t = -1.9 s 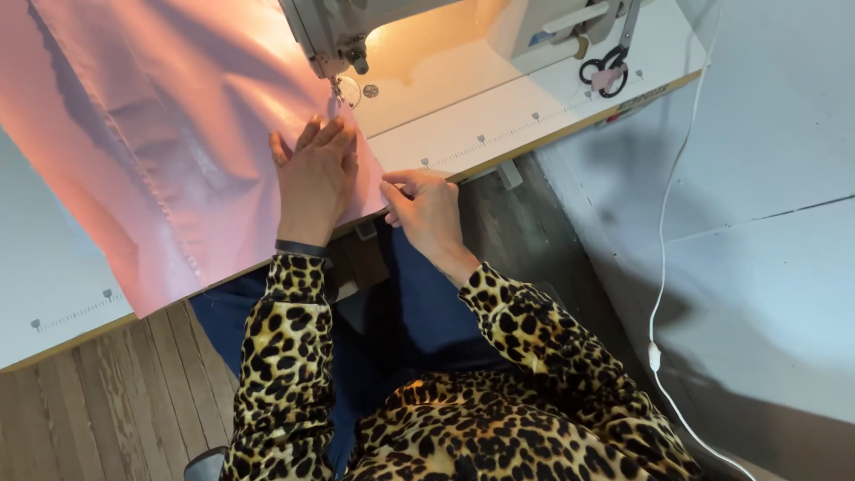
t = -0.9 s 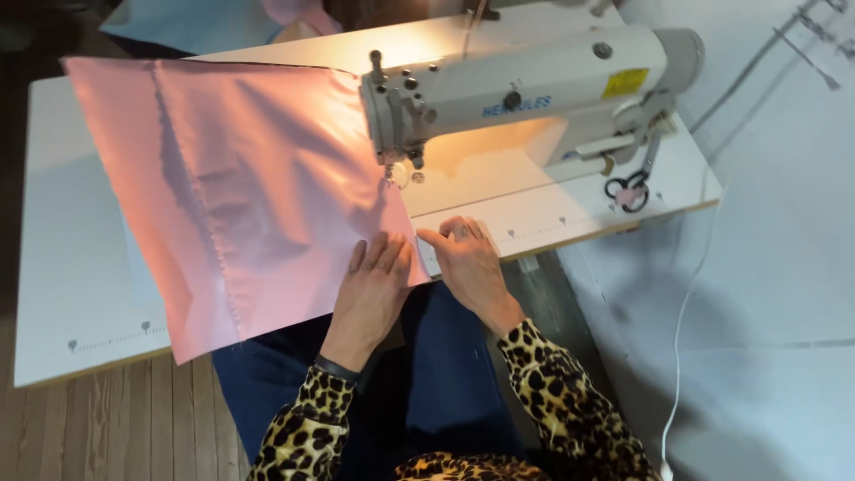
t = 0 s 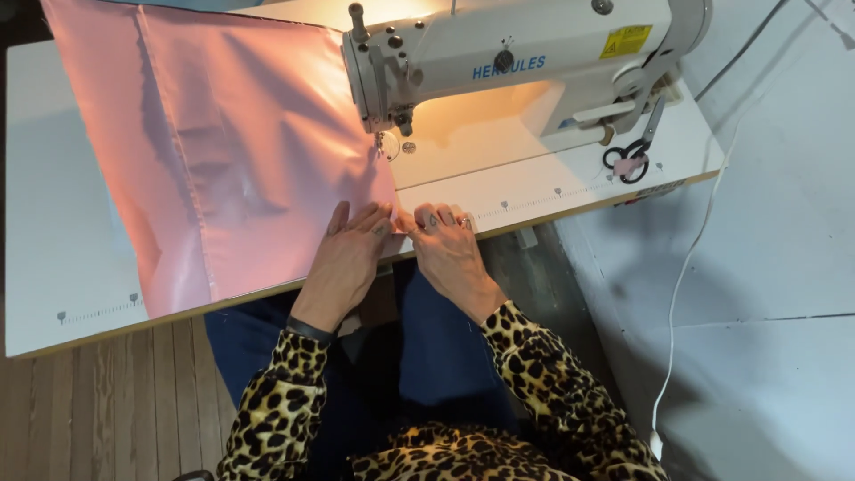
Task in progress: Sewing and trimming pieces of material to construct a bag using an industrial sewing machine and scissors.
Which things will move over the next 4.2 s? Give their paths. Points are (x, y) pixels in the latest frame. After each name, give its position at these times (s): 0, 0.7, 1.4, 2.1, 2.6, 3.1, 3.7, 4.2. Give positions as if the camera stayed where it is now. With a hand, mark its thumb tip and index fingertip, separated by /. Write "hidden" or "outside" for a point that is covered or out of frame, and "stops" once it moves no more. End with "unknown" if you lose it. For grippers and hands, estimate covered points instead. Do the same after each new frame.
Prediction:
pink, blue and white fabric bag: (234, 150) (225, 151) (234, 151) (209, 148) (219, 113) (233, 107) (239, 92) (230, 89)
left hand: (378, 245)/(389, 224) (384, 249)/(386, 228) (376, 248)/(384, 209) (370, 218)/(371, 193) (369, 183)/(372, 164) (370, 176)/(375, 163) (378, 182)/(379, 171) (373, 184)/(378, 162)
right hand: (417, 242)/(399, 212) (416, 232)/(392, 205) (414, 239)/(395, 210) (401, 220)/(382, 192) (395, 198)/(380, 167) (573, 161)/(593, 129) (576, 158)/(587, 130) (577, 160)/(596, 120)

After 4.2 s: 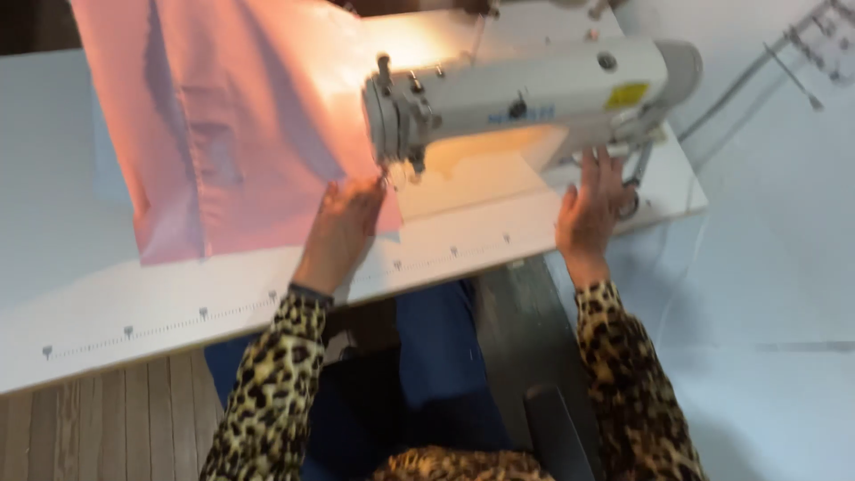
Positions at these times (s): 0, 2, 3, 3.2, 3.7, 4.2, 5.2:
pink, blue and white fabric bag: (238, 120) (213, 191) (29, 304) outside outside outside outside
left hand: (375, 212)/(380, 190) (391, 233)/(380, 189) (224, 356)/(227, 320) (163, 372)/(168, 335) (158, 343)/(149, 307) (168, 341)/(166, 300) unknown
right hand: (569, 190)/(587, 155) (704, 79)/(672, 70) unknown

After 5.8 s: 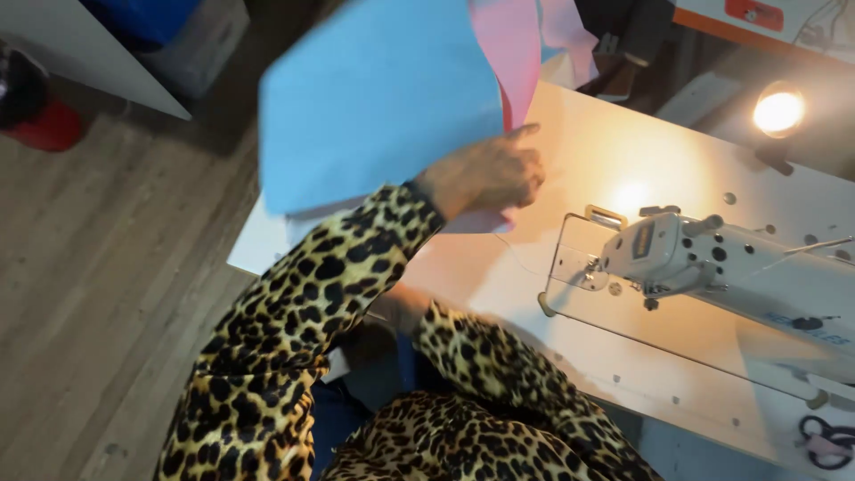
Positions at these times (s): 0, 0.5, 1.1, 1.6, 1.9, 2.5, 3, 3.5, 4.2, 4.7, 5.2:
pink, blue and white fabric bag: (394, 114) (413, 121) (400, 122) (399, 154) (395, 165) (395, 170) (395, 170) (395, 170) (373, 169) (356, 171) (356, 171)
left hand: (511, 199)/(514, 201) (302, 230)/(311, 211) (358, 248)/(364, 232) (255, 288)/(250, 282) (306, 264)/(315, 242) (278, 291)/(276, 284) (274, 279)/(282, 283) (42, 375)/(21, 379) (233, 230)/(240, 224) (188, 218)/(190, 224) (105, 289)/(3, 247)
right hand: (330, 288)/(327, 273) (447, 257)/(443, 233) (400, 233)/(376, 217) (376, 262)/(346, 238) (374, 245)/(333, 239) (362, 251)/(324, 243) (359, 254)/(327, 246) (354, 261)/(322, 255) (356, 267)/(324, 259) (356, 266)/(321, 258) (362, 271)/(332, 261)

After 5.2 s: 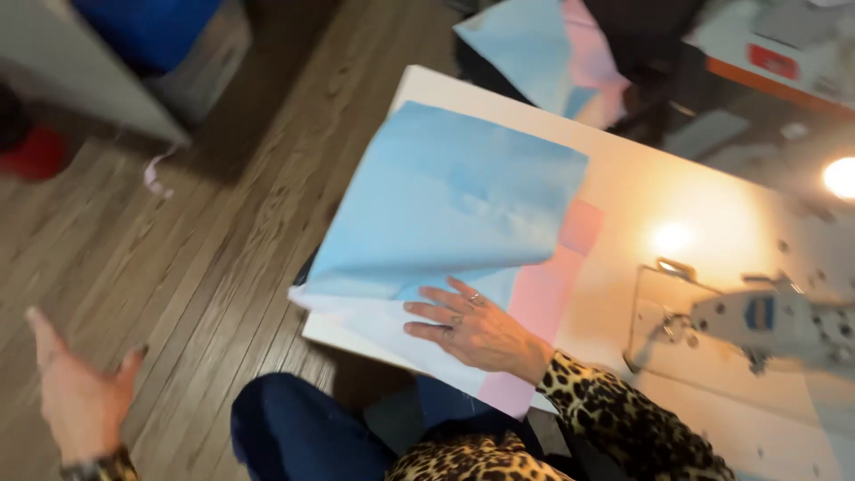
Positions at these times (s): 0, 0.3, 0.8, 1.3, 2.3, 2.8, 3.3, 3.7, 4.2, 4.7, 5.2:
pink, blue and white fabric bag: (448, 234) (448, 234) (454, 208) (469, 213) (449, 212) (447, 203) (391, 200) (480, 230) (457, 229) (480, 232) (477, 230)
black-handled scissors: hidden hidden outside outside outside outside outside outside outside (464, 423) (459, 408)
left hand: (142, 342)/(34, 301) (259, 294)/(224, 261) (327, 198)/(324, 189) (393, 335)/(378, 348) (401, 348)/(393, 347) (384, 350)/(377, 351) (308, 330)/(304, 333) (421, 370)/(414, 365) (413, 361)/(408, 360) stops
right hand: (437, 327)/(408, 317) (536, 259)/(552, 234) (571, 217)/(571, 213) (578, 255)/(551, 237) (425, 329)/(412, 292) outside outside (601, 273)/(610, 280) (537, 345)/(533, 352) (513, 445)/(484, 463) (502, 423)/(482, 454)

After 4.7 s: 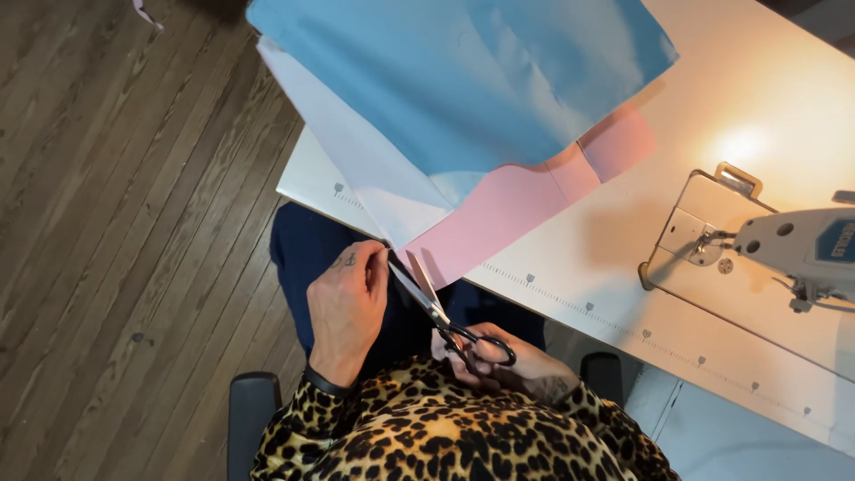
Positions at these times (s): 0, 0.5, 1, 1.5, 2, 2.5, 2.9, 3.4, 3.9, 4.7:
pink, blue and white fabric bag: (461, 100) (458, 98) (458, 98) (458, 98) (385, 109) (403, 116) (410, 78) (488, 104) (485, 93) (421, 87)
black-handled scissors: (441, 318) (434, 305) (430, 309) (448, 329) (592, 290) (697, 283) (691, 270) (558, 291) (494, 301) (403, 95)
left hand: (386, 256)/(379, 252) (382, 258)/(377, 255) (375, 257)/(371, 255) (372, 252)/(366, 245) (327, 233)/(311, 224) (446, 261)/(446, 234) (349, 166)/(342, 111) (373, 97)/(369, 98) (377, 182)/(348, 174) (292, 222)/(286, 221)
right hand: (488, 342)/(460, 355) (476, 322)/(456, 348) (470, 328)/(458, 348) (469, 371)/(471, 370) (588, 359)/(569, 333) (692, 355)/(630, 295) (654, 342)/(633, 281) (559, 362)/(541, 285) (498, 371)/(475, 314) (398, 139)/(384, 145)

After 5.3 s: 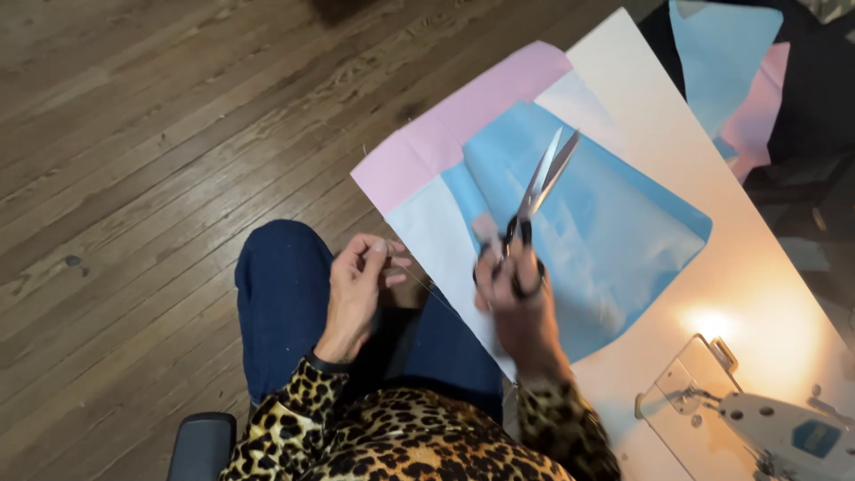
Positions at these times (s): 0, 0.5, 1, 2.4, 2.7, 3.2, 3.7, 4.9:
pink, blue and white fabric bag: (541, 207) (529, 211) (529, 211) (548, 209) (557, 216) (529, 207) (520, 205) (523, 192)
black-handled scissors: (526, 214) (462, 305) (428, 275) (641, 436) (545, 438) (505, 428) (477, 387) (676, 430)
left hand: (383, 241)/(395, 248) (395, 244)/(399, 238) (384, 247)/(387, 245) (512, 371)/(515, 345) (488, 355)/(481, 354) (463, 339)/(460, 332) (436, 345)/(439, 348) (518, 303)/(535, 264)
right hand: (531, 260)/(494, 268) (472, 327)/(501, 358) (439, 306)/(473, 328) outside/(616, 443) outside outside/(502, 471) (488, 438)/(497, 442) outside/(625, 434)

